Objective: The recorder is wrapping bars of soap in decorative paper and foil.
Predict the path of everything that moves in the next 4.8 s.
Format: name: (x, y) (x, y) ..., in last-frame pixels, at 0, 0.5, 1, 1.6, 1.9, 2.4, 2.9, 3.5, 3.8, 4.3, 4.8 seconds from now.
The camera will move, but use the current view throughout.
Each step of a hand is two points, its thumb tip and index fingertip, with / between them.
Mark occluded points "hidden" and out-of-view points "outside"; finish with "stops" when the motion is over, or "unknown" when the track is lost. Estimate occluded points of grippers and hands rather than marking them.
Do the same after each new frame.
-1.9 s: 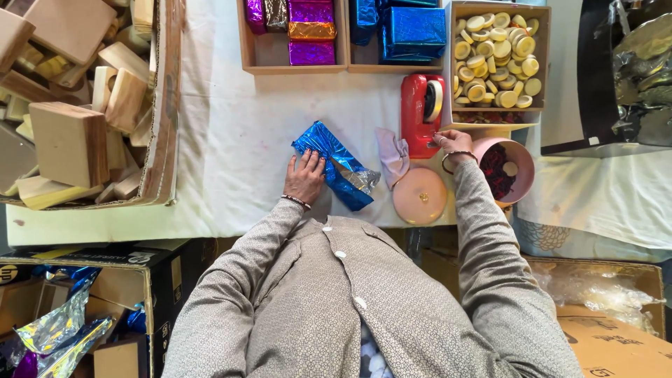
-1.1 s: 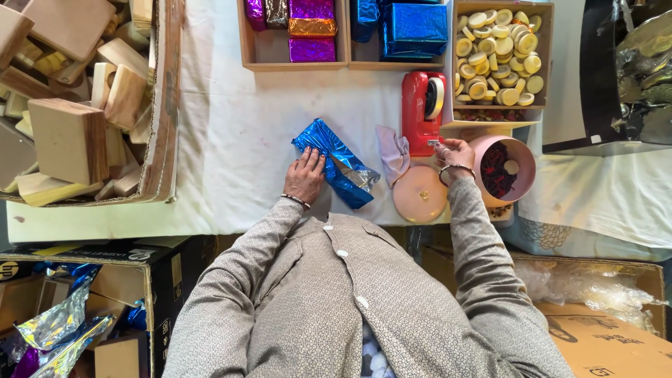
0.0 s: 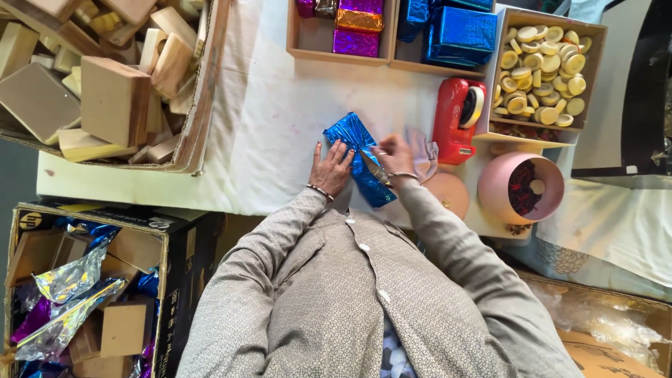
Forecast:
soap bar in blue foil: (360, 159) (358, 160) (356, 160) (357, 157) (359, 158) (358, 154) (362, 163) (352, 143) (350, 143) (345, 144) (344, 143)
left hand: (350, 168)/(352, 149) (348, 173)/(348, 151) (346, 173)/(348, 155) (343, 173)/(348, 141) (345, 173)/(351, 143) (361, 179)/(374, 164) (336, 166)/(365, 129) (338, 156)/(324, 143) (312, 115)/(320, 90) (325, 102)/(332, 103) (314, 79)/(314, 71)
right hand: (372, 149)/(381, 144) (354, 148)/(364, 146) (351, 152)/(361, 156) (388, 151)/(394, 150) (409, 165)/(411, 163) (409, 170)/(395, 149) (417, 180)/(416, 163) (383, 161)/(390, 156) (352, 183)/(355, 161) stops

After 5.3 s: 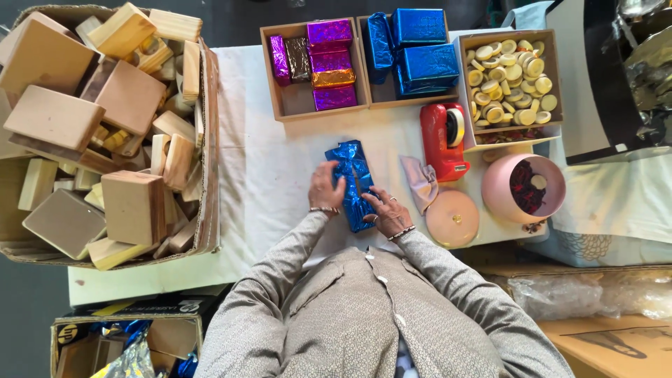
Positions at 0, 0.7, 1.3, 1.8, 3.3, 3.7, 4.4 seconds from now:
soap bar in blue foil: (353, 184) (356, 186) (354, 187) (365, 200) (378, 185) (381, 183) (385, 178)
left hand: (346, 179)/(339, 164) (356, 187)/(327, 176) (351, 188)/(332, 187) (333, 181)/(328, 172) (367, 233)/(356, 197) (365, 228)/(361, 204) (364, 210)/(359, 198)
right hand: (366, 222)/(363, 197) (356, 225)/(380, 191) (370, 227)/(388, 179) (400, 188)/(365, 172) (403, 219)/(403, 201) (391, 225)/(404, 198) (398, 226)/(402, 222)

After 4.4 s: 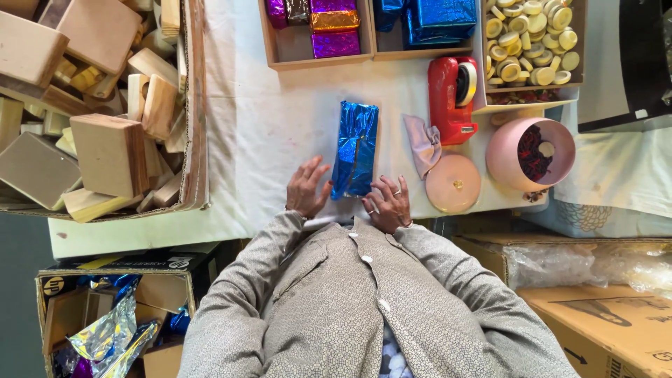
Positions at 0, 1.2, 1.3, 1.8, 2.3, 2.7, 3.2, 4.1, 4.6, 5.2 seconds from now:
left hand: (329, 182)/(326, 169) (349, 193)/(349, 171) (341, 192)/(341, 173) (316, 177)/(330, 161) (335, 195)/(349, 183) (335, 191)/(344, 184) (338, 191)/(344, 187) (349, 170)/(349, 165) (346, 154)/(345, 152) (346, 148)/(347, 147)
right hand: (365, 200)/(370, 196) (371, 192)/(371, 187) (372, 193)/(372, 188) (388, 189)/(381, 175) (373, 195)/(358, 180) (369, 192)/(360, 183) (365, 196)/(358, 187) (364, 168)/(361, 163) (364, 154)/(362, 149) (359, 152)/(360, 146)

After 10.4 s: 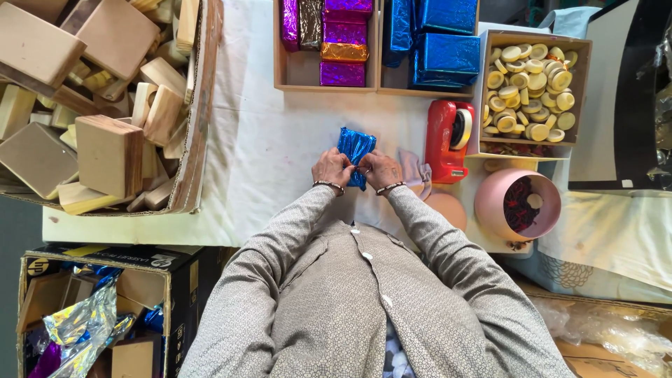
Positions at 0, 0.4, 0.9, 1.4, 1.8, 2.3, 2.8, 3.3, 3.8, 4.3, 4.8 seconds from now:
right hand: (360, 168)/(363, 165) (359, 170)/(368, 163) (372, 165)/(373, 163) (370, 185)/(360, 172) (371, 182)/(360, 170) (371, 175)/(368, 168) (477, 161)/(479, 159) (459, 163)/(461, 165) (461, 163)/(460, 165) (464, 165)/(466, 162) (460, 174)/(468, 171)

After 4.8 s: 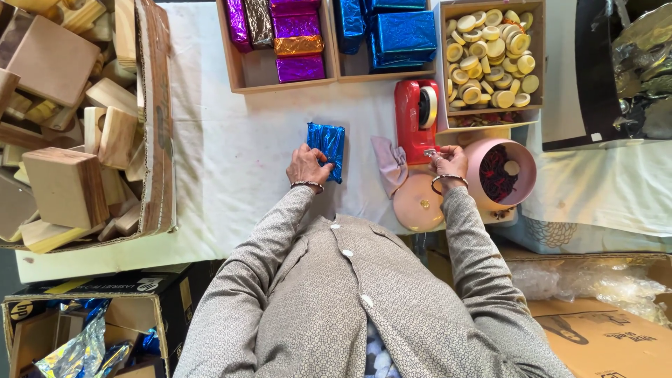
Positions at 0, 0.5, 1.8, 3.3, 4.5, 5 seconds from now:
left hand: (333, 167)/(324, 163) (333, 166)/(324, 162) (333, 167)/(324, 163) (332, 169)/(322, 164) (295, 160)/(288, 150) (334, 184)/(323, 157)
right hand: (433, 153)/(441, 149) (433, 156)/(439, 155) (431, 154)/(431, 157) (331, 160)/(338, 158) (351, 161)/(351, 162) (341, 149)/(334, 159)

